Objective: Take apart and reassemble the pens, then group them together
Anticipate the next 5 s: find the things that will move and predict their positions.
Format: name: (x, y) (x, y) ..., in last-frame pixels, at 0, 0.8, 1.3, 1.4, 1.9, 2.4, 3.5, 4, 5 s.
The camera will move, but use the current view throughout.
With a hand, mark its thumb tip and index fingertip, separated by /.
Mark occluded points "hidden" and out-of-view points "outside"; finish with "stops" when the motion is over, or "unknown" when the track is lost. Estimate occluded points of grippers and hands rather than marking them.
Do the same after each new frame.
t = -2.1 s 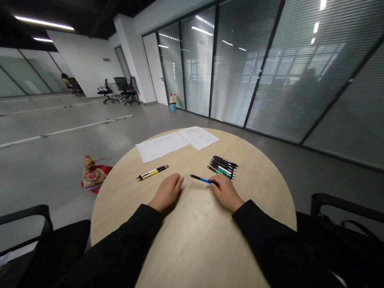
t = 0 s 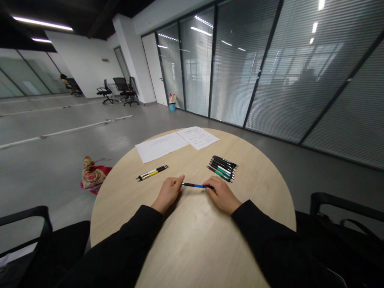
left hand: (185, 175)/(177, 190) (188, 180)/(185, 184) unknown

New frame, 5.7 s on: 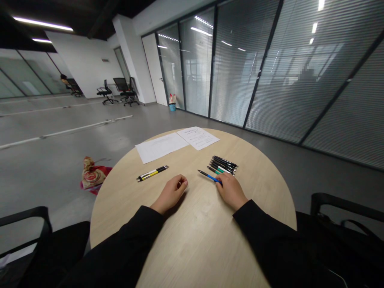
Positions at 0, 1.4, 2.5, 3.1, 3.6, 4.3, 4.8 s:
yellow pen with black grip: (153, 174) (158, 171) (176, 180) (193, 187) (196, 186) (198, 181) (198, 182)
left hand: (189, 182)/(187, 186) (161, 176)/(158, 171) (179, 180)/(179, 183) (192, 188)/(189, 186) (190, 185)/(191, 184) (188, 183)/(185, 182) (186, 183)/(185, 183)
right hand: (218, 182)/(215, 182) (214, 183)/(212, 182) (209, 189)/(206, 190) (204, 194)/(202, 189) (206, 190)/(205, 190) (211, 183)/(208, 182) (211, 185)/(206, 184)

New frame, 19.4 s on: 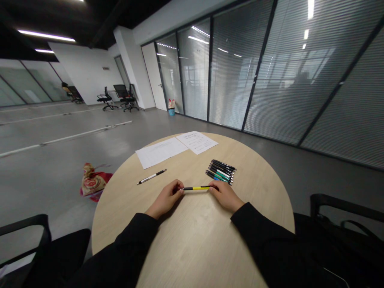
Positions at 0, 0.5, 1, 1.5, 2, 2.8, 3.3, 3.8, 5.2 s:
left hand: (185, 190)/(183, 190) (185, 188)/(183, 192) (185, 186)/(181, 197) (184, 185)/(180, 198) (186, 190)/(183, 193) (186, 190)/(185, 188) (186, 188)/(183, 194) (186, 187)/(182, 197) (186, 190)/(184, 188)

